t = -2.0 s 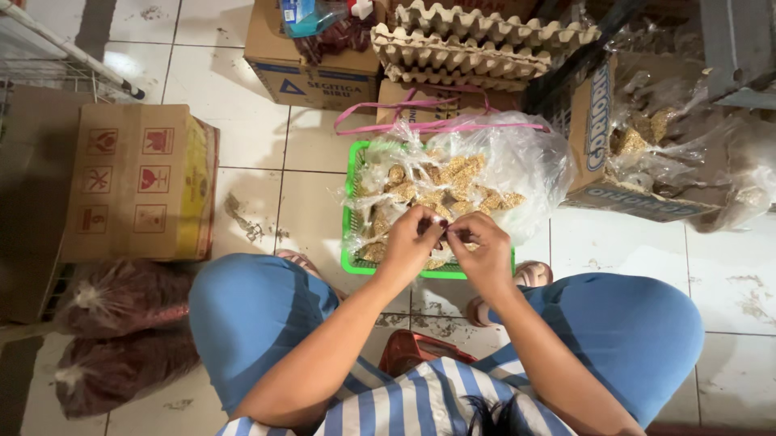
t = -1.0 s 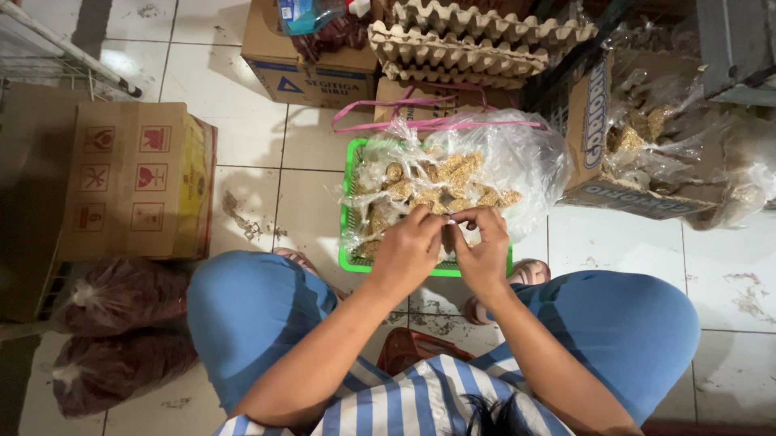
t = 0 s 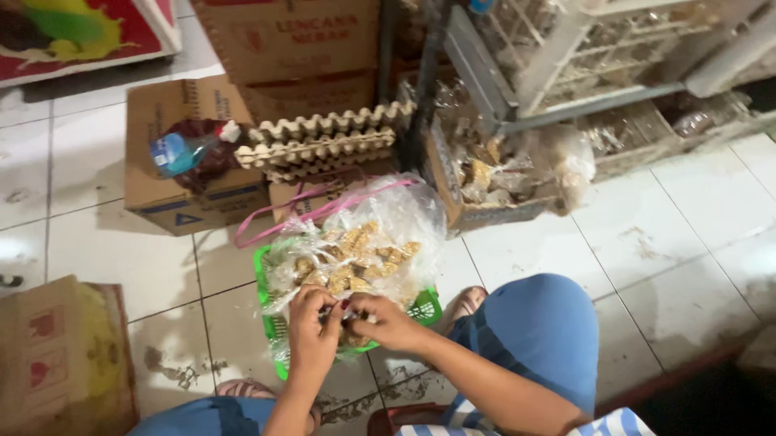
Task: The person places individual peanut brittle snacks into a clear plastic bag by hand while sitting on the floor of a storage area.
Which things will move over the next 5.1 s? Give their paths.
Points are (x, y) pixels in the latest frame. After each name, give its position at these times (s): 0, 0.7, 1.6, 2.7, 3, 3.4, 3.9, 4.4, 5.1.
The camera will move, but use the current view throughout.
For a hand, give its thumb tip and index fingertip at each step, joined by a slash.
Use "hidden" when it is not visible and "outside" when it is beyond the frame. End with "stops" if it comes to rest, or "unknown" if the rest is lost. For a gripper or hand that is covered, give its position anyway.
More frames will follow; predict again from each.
small knotted clear bag of yellow snack: (348, 325) (330, 327) (330, 277) (312, 266) stops
folded stack of empty plastic bags: hidden hidden hidden hidden hidden (317, 294) (324, 281) (314, 293) (297, 288)
left hand: (339, 306)/(329, 306) (316, 295)/(329, 306) (252, 288)/(250, 279) (321, 312)/(323, 307) (314, 307)/(313, 304) (306, 298)/(303, 296) (326, 293)/(317, 288) (305, 291)/(304, 286) (273, 286)/(265, 281)
right hand: (352, 324)/(345, 319) (340, 333)/(337, 341) (405, 251)/(404, 226) (358, 302)/(349, 289) (361, 307)/(352, 296) (350, 309)/(341, 298) (330, 305)/(326, 298) (330, 285)/(337, 283) (344, 267)/(344, 262)

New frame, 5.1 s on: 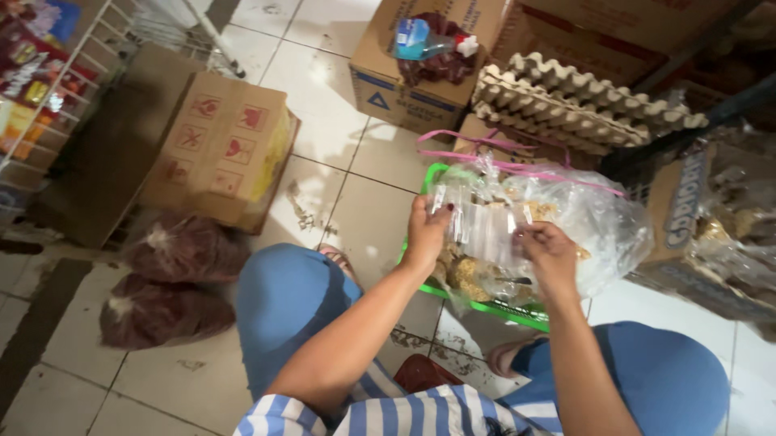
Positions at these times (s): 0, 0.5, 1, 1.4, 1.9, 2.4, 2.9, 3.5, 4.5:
folded stack of empty plastic bags: (467, 224) (460, 235) (454, 245) (448, 253) stops
small clear plastic bag: (503, 233) (481, 245) (490, 240) (490, 245) (493, 247) (507, 243) (514, 254) (525, 236) (511, 233)
left hand: (449, 208)/(444, 199) (485, 239)/(485, 235) (480, 236)/(489, 234) (467, 224)/(469, 227) (462, 218)/(465, 222) (474, 224)/(474, 219) (491, 257)/(492, 248) (460, 214)/(464, 215) (455, 203)/(451, 210)
right hand: (520, 237)/(523, 232) (496, 241)/(492, 231) (500, 256)/(507, 222) (519, 254)/(524, 251) (535, 250)/(531, 243) (542, 240)/(543, 259) (545, 246)/(542, 237) (590, 240)/(589, 233) (576, 246)/(582, 233)

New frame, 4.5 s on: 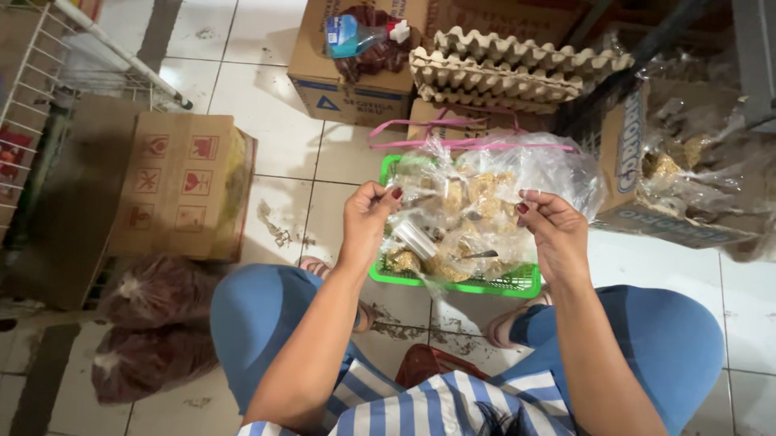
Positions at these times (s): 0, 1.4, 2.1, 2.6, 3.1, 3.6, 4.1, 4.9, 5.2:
small clear plastic bag: (458, 212) (470, 225) (469, 238) (458, 246) (457, 249) (466, 242) (459, 246) (456, 223) (460, 226)
left hand: (398, 194)/(396, 201) (471, 223)/(462, 217) (464, 227)/(475, 233) (467, 230)/(472, 241) (459, 226)/(469, 227) (462, 235)/(463, 238) (459, 228)/(458, 228) (435, 210)/(440, 207) (452, 225)/(450, 218)
right hand: (523, 211)/(526, 197) (467, 230)/(477, 217) (478, 221)/(477, 214) (454, 233)/(452, 231) (459, 236)/(460, 232) (470, 232)/(467, 226) (466, 235)/(464, 225) (482, 217)/(475, 208) (466, 238)/(471, 214)

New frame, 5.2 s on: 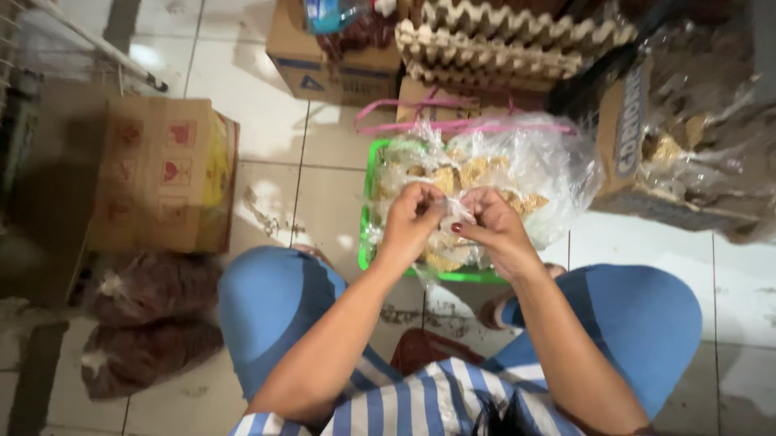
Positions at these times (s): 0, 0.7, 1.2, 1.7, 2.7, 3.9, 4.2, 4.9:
small clear plastic bag: (455, 214) (475, 226) (468, 218) (473, 223) (426, 208) (442, 235) (432, 235) (427, 215)
metal spoon: hidden (477, 248) (477, 248) (473, 248) (467, 249) (482, 246) (486, 248) (495, 243)
left hand: (446, 213)/(444, 206) (469, 238)/(464, 225) (461, 223)/(458, 216) (472, 235)/(463, 220) (435, 218)/(420, 195) (453, 243)/(427, 221) (436, 251)/(427, 228) (426, 208)/(421, 197)
right hand: (462, 227)/(466, 202) (482, 214)/(478, 214) (476, 217)/(484, 210) (481, 219)/(478, 202) (483, 242)/(489, 232) (512, 242)/(506, 239) (520, 246)/(512, 243) (536, 243)/(527, 239)

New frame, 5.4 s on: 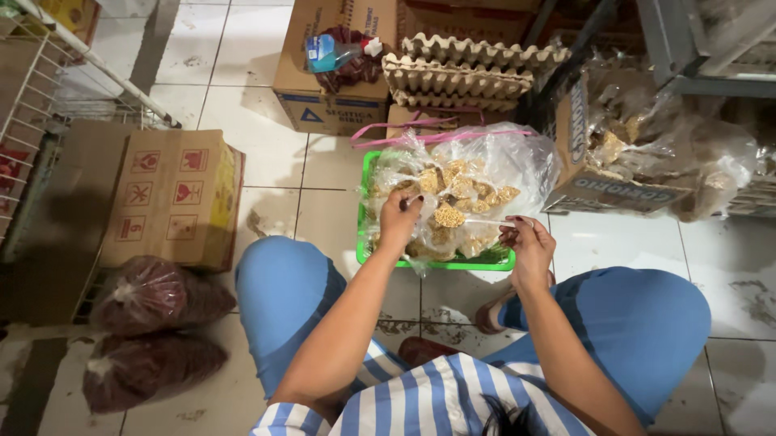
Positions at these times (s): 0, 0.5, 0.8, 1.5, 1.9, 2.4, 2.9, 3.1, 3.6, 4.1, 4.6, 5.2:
metal spoon: (475, 220) (467, 208) (450, 210) (449, 230) (465, 229) (471, 220) (456, 208) (435, 215) (447, 229) (470, 225) (471, 208) (469, 205)
right hand: (519, 222)/(512, 219) (503, 210)/(495, 207) (470, 215)/(465, 207) (464, 227)/(462, 224) (497, 224)/(489, 224) (515, 214)/(508, 216) (485, 211)/(478, 208) (451, 228)/(447, 222) (464, 227)/(465, 224) (509, 217)/(503, 218) (520, 206)/(513, 207) (510, 211)/(505, 208)

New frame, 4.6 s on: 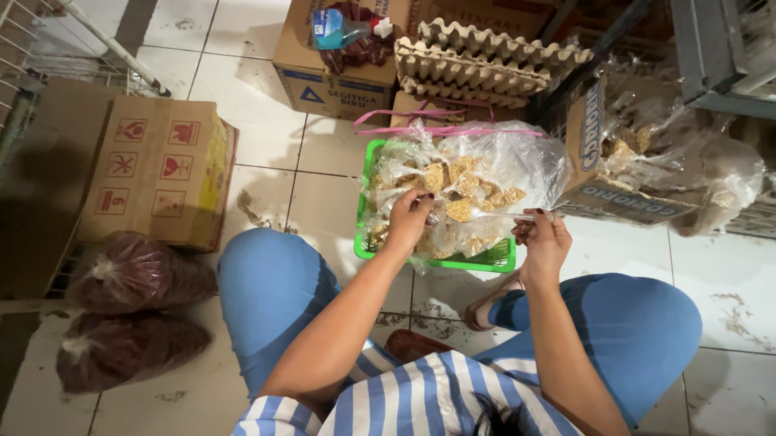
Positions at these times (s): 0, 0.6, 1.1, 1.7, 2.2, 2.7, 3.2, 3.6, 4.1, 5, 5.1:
small clear plastic bag: (433, 214) (427, 212) (429, 211) (446, 197) (461, 205) (456, 208) (482, 221) (480, 221) (476, 219) (465, 214) (456, 220)
metal spoon: (487, 213) (490, 213) (462, 228) hidden hidden (487, 234) (487, 234) (487, 234) (487, 234) hidden hidden
left hand: (432, 199)/(433, 196) (424, 195)/(427, 191) (425, 191)/(428, 188) (433, 191)/(428, 180) (450, 194)/(451, 182) (458, 227)/(455, 193) (462, 224)/(468, 222) (460, 219)/(467, 213) (456, 213)/(457, 217) (458, 206)/(456, 203) (456, 206)/(450, 206)
right hand: (538, 214)/(530, 215) (532, 222)/(527, 219) (478, 222)/(478, 208) (470, 202)/(467, 195) (458, 225)/(465, 182) (482, 195)/(481, 192) (524, 170)/(530, 172) (529, 170)/(535, 170) (528, 172)/(533, 172) (467, 207)/(475, 196) (455, 218)/(459, 203)

